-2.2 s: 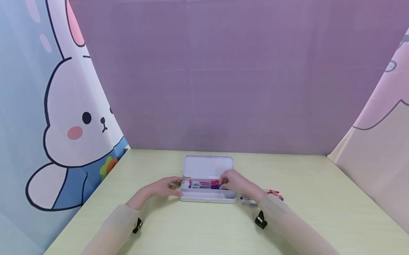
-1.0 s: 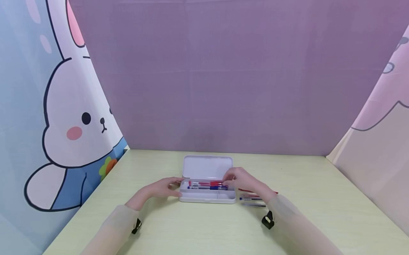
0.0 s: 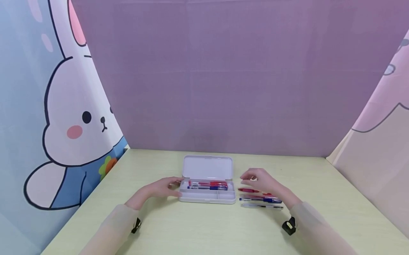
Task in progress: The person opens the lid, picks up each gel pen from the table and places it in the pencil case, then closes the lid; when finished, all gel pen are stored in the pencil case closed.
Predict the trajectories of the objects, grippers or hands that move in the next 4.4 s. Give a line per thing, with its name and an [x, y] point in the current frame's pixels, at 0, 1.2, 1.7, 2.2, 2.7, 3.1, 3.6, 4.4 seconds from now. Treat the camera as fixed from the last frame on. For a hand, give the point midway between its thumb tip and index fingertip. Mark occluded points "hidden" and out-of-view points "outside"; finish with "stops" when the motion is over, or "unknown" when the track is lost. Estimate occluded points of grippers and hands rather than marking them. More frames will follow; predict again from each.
red gel pen with rubber grip: [258, 192] [258, 192] [259, 191] [259, 190] [258, 189] [258, 185] [249, 183] [230, 181]
right hand: [240, 181] [264, 190] [266, 193] [267, 193] [267, 191] [267, 186] [258, 183] [238, 181]

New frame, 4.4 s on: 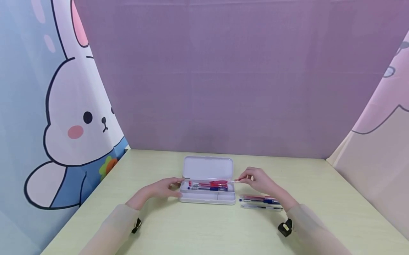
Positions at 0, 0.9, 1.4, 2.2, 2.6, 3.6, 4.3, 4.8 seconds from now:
red gel pen with rubber grip: [230, 182] [210, 185] [208, 189] stops
right hand: [238, 182] [217, 184] [215, 189] [219, 190] [220, 190] [227, 183] [242, 184] [254, 187]

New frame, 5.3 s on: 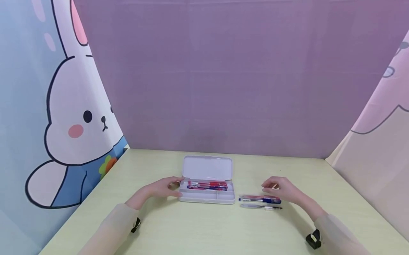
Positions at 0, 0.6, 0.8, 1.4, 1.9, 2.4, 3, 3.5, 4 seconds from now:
clear gel pen with red cap: [260, 196] [260, 196] [260, 196] [259, 195] [260, 193] [261, 190] [253, 182] [243, 178] [229, 178]
right hand: [262, 189] [265, 193] [266, 195] [266, 196] [267, 195] [268, 190] [260, 183] [250, 180] [237, 179]

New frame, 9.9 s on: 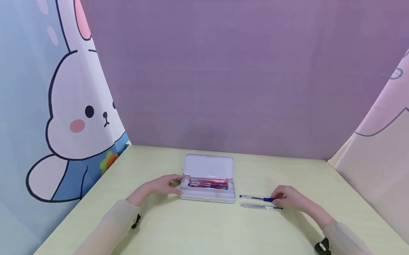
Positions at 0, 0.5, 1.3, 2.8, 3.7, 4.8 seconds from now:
clear gel pen with blue cap: [261, 198] [259, 195] [247, 187] [214, 179] [209, 182] [209, 183]
right hand: [271, 201] [271, 197] [259, 190] [225, 180] [219, 183] [224, 181]

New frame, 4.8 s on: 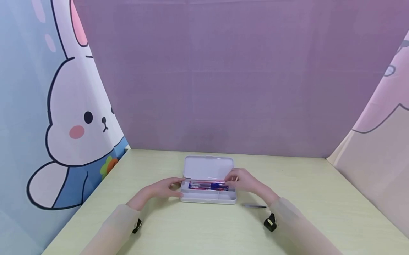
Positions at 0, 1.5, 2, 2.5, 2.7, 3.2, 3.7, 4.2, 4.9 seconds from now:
clear black gel pen: [261, 206] [261, 206] [261, 206] [262, 206] [262, 205] [262, 204] [261, 194] [250, 187] [236, 182]
right hand: [224, 183] [257, 187] [267, 200] [270, 209] [269, 209] [272, 205] [270, 196] [261, 189] [244, 183]

